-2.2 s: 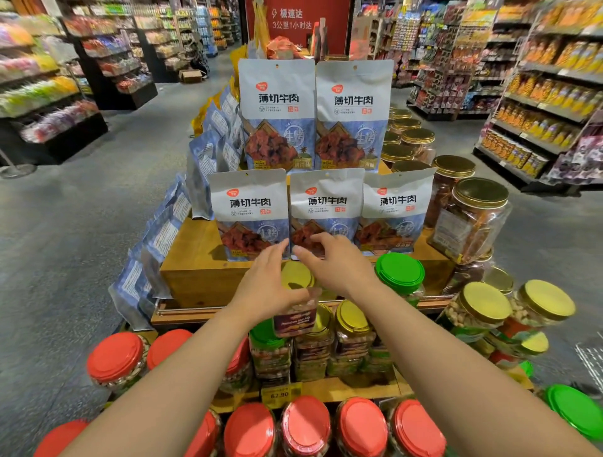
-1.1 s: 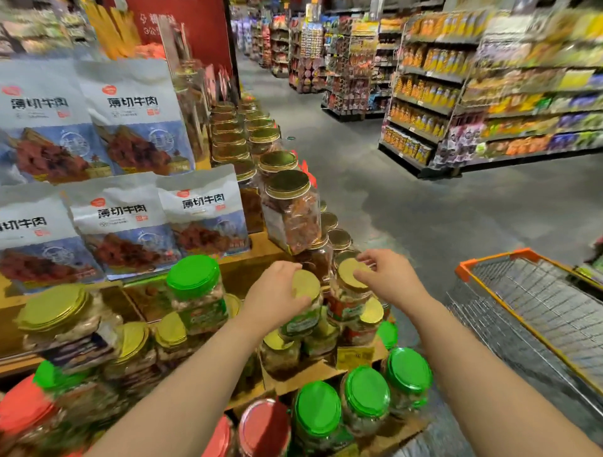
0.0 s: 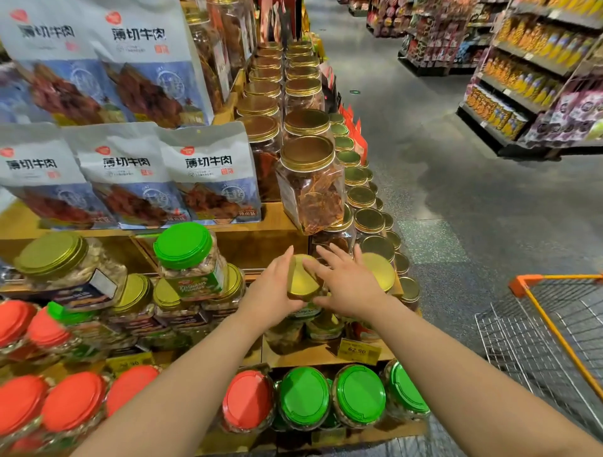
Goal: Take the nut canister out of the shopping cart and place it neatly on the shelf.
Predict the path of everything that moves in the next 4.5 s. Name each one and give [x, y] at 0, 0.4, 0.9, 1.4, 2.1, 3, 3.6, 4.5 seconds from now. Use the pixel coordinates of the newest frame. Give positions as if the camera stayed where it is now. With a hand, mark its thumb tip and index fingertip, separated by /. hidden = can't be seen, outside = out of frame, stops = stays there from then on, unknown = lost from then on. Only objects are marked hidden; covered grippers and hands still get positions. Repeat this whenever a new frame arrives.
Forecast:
left hand: [309, 304]/[289, 245] [289, 331]/[262, 293] [292, 336]/[270, 299] [289, 340]/[278, 303] [290, 334]/[273, 296] [297, 333]/[270, 295] [289, 332]/[281, 291] [293, 323]/[272, 271]
right hand: [312, 299]/[303, 256] [298, 301]/[292, 260] [298, 304]/[293, 263] [289, 301]/[296, 260] [288, 300]/[296, 260] [294, 296]/[298, 258] stops

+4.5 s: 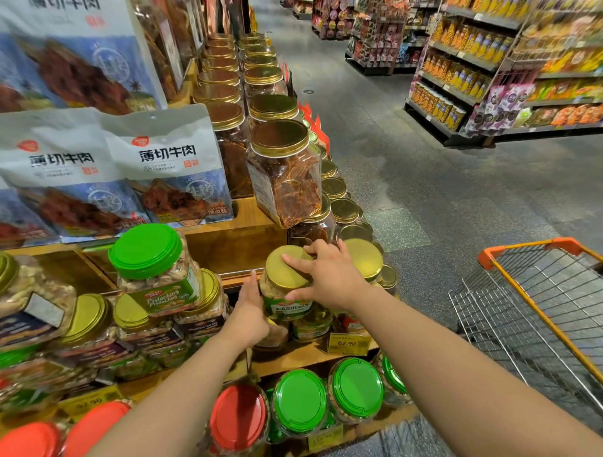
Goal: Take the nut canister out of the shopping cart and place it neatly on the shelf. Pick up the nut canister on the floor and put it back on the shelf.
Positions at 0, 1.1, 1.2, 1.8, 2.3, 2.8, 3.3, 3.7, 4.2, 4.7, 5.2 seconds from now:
left hand: [281, 324]/[252, 272] [298, 296]/[279, 246] [297, 294]/[280, 245] [307, 292]/[281, 243] [227, 304]/[206, 272] outside unknown
right hand: [286, 294]/[285, 251] [337, 285]/[335, 238] [339, 285]/[334, 237] [335, 284]/[327, 234] [233, 276]/[225, 250] outside unknown

